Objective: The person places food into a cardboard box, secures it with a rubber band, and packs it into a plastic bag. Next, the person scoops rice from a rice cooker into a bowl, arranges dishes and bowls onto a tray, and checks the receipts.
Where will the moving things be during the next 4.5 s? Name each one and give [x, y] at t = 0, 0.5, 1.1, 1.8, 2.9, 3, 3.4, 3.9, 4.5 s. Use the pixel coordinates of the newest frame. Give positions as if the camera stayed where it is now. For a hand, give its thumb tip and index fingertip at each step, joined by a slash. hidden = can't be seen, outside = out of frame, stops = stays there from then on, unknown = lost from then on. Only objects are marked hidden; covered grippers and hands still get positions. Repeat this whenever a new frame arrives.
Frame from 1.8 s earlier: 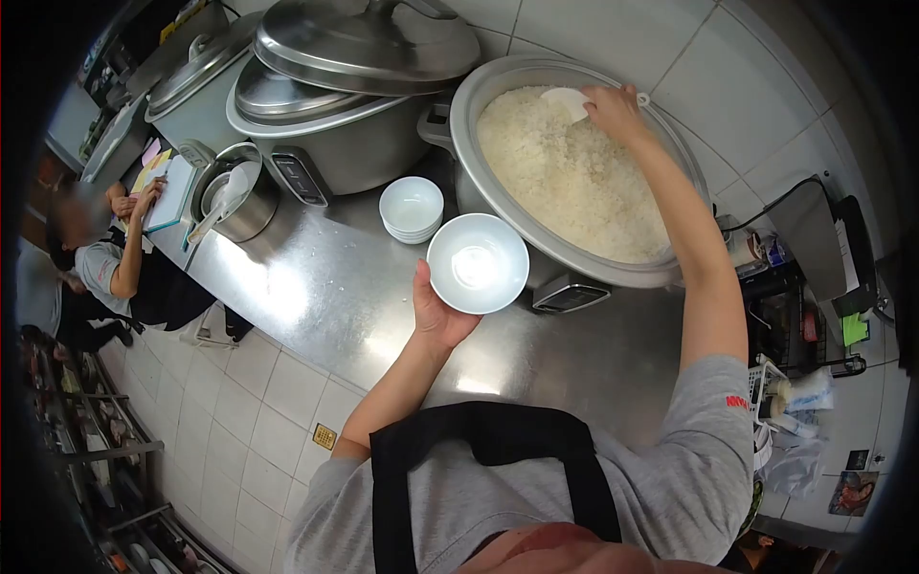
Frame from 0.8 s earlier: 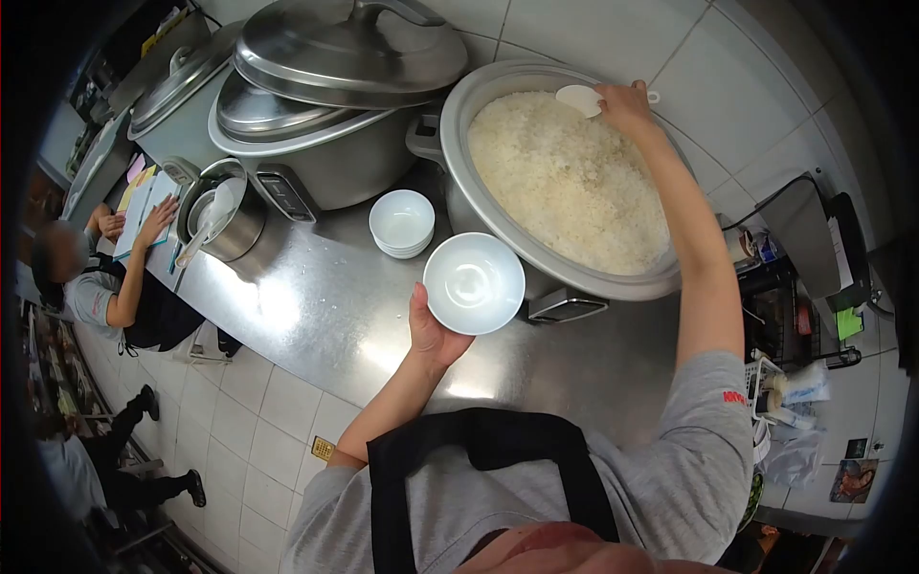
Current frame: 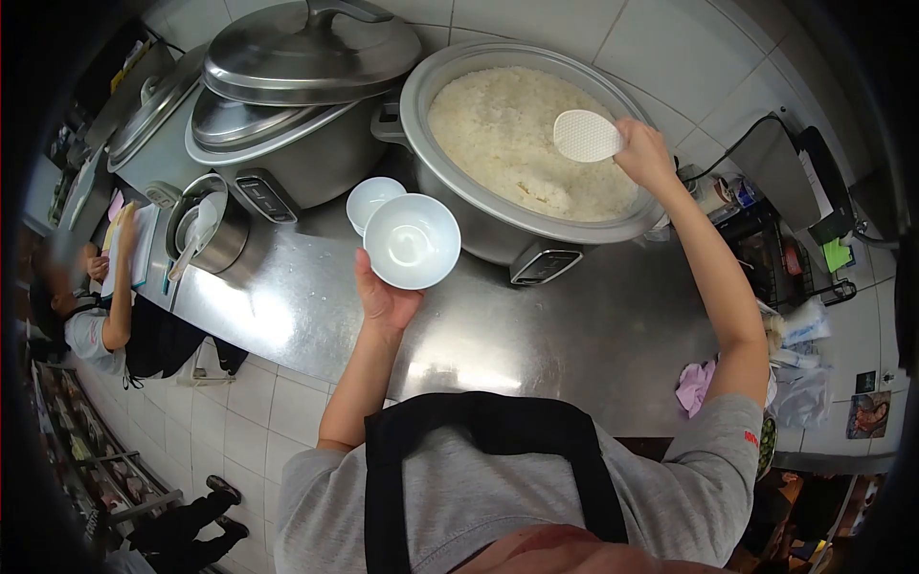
small white rice bowl: [412, 241] [389, 187] [481, 86] [497, 92] [492, 95] [512, 98] [500, 96] [493, 90] [476, 91]
white rice paddle: [596, 138] [564, 179] [569, 198] [548, 71] [573, 76] [562, 70] [574, 87] [558, 193] [570, 74]
left hand: [353, 249]/[396, 219] [312, 199]/[368, 163] [454, 61]/[471, 66] [480, 60]/[491, 75] [459, 54]/[491, 71] [477, 57]/[508, 75] [465, 57]/[487, 76] [451, 52]/[479, 70] [436, 54]/[473, 68]
right hand: [619, 147]/[611, 131] [597, 174]/[573, 155] [591, 209]/[566, 187] [592, 110]/[574, 86] [611, 108]/[587, 81] [604, 99]/[583, 71] [604, 118]/[594, 93] [589, 190]/[570, 173] [607, 97]/[590, 71]

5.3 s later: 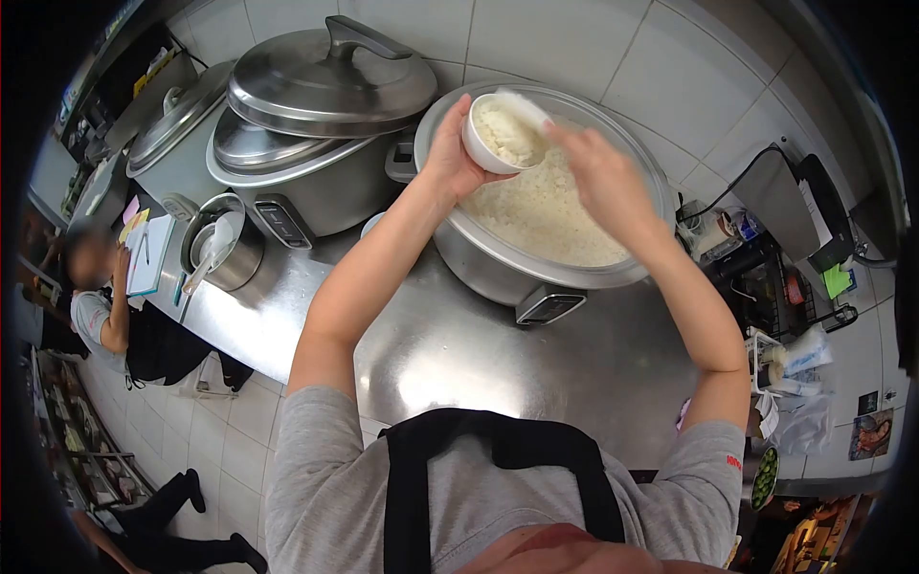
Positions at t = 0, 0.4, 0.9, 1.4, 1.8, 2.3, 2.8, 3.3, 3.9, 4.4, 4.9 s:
small white rice bowl: [503, 135] [492, 129] [435, 115] [435, 119] [464, 133] [538, 150] [537, 156] [498, 165] [331, 217] [214, 258] [161, 278]
white rice paddle: [528, 113] [557, 109] [515, 138] [508, 193] [556, 231] [559, 130] [560, 147] [551, 173] [398, 196] [209, 197] [163, 247]
left hand: [471, 98]/[507, 108] [454, 93]/[496, 103] [382, 90]/[429, 91] [383, 92]/[430, 95] [420, 99]/[462, 108] [502, 116]/[540, 126] [511, 119]/[543, 126] [462, 130]/[503, 132] [281, 228]/[315, 190] [185, 277]/[198, 252] [143, 303]/[152, 273]
right hand: [584, 166]/[557, 128] [576, 155]/[567, 117] [547, 143]/[532, 132] [535, 196]/[524, 184] [585, 229]/[574, 218] [608, 184]/[586, 152] [617, 197]/[596, 158] [600, 227]/[594, 177] [432, 247]/[416, 208] [238, 234]/[220, 209] [185, 263]/[170, 249]

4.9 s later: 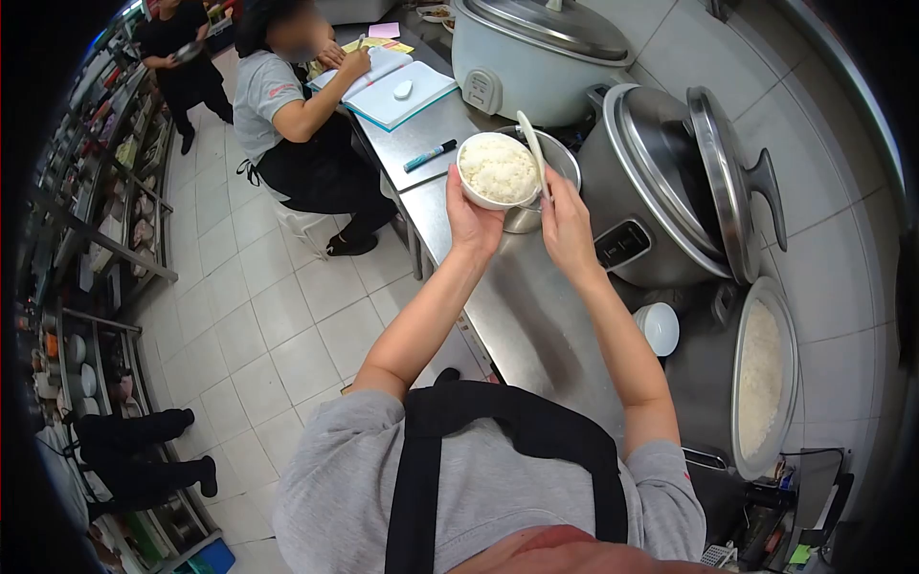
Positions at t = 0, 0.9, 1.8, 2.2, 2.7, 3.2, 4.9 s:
small white rice bowl: [498, 171] [457, 197] [584, 543] outside outside outside outside
white rice paddle: [534, 151] [562, 189] hidden hidden hidden hidden hidden
steel rice cooker lid: [725, 184] [726, 181] [767, 395] [773, 386] stops
left hand: [448, 166]/[483, 150] [433, 186]/[465, 173] unknown
right hand: [552, 199]/[550, 168] [774, 202]/[792, 186] [772, 449]/[796, 444] outside outside outside unknown

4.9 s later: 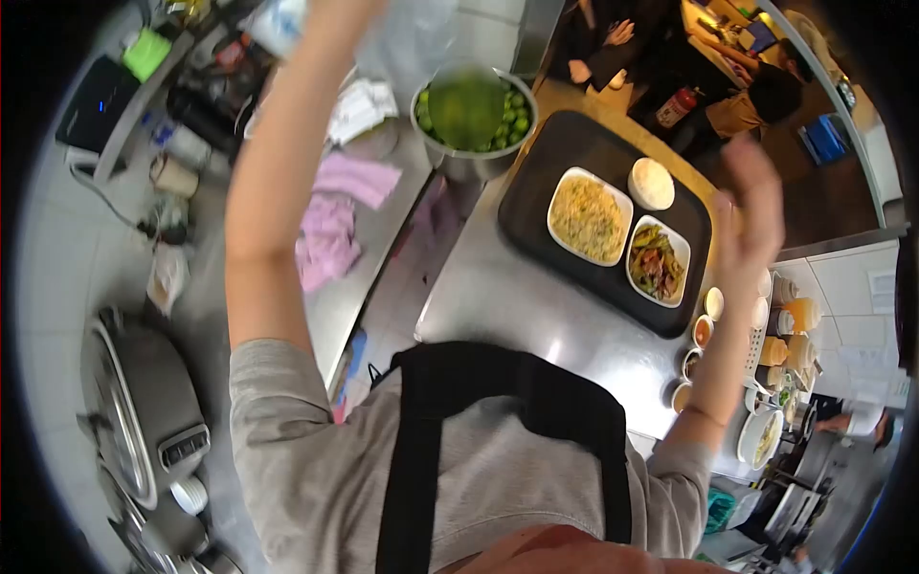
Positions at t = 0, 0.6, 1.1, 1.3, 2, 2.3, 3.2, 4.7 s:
left hand: outside [474, 341]/[472, 315] stops
right hand: [724, 184]/[738, 145] [505, 356]/[492, 338] [515, 335]/[500, 319] [516, 335]/[502, 317] [495, 353]/[476, 333] [491, 349]/[475, 333] [499, 309]/[507, 272] unknown

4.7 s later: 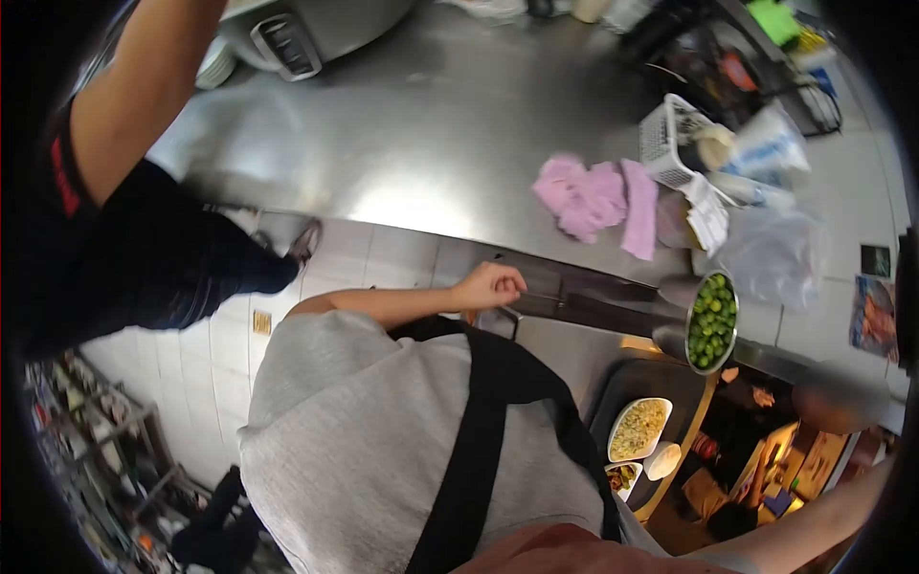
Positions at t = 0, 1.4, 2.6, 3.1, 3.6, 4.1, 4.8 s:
wooden clothespin: hidden [490, 384] [662, 450] stops
left hand: [514, 295]/[522, 292] [474, 376]/[483, 367] [666, 486]/[681, 483] outside outside outside outside

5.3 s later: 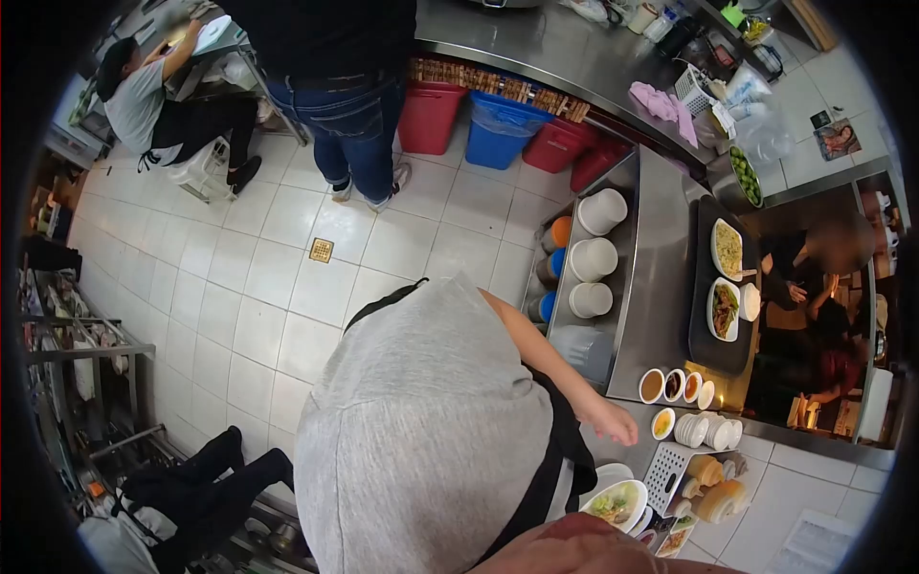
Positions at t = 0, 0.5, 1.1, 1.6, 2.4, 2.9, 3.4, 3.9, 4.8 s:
left hand: [628, 447]/[632, 445] [464, 307]/[466, 302] [205, 262]/[204, 265] [240, 150]/[245, 150] [342, 72]/[347, 75] [335, 70]/[341, 71] [259, 189]/[258, 189] [269, 233]/[278, 217] [397, 110]/[403, 100]
right hand: [607, 512]/[609, 507] [512, 453]/[522, 454] [416, 344]/[426, 340] [310, 306]/[319, 306] [234, 92]/[249, 84] [236, 103]/[255, 98] [275, 271]/[286, 277] [300, 387]/[309, 387] [359, 372]/[361, 374]

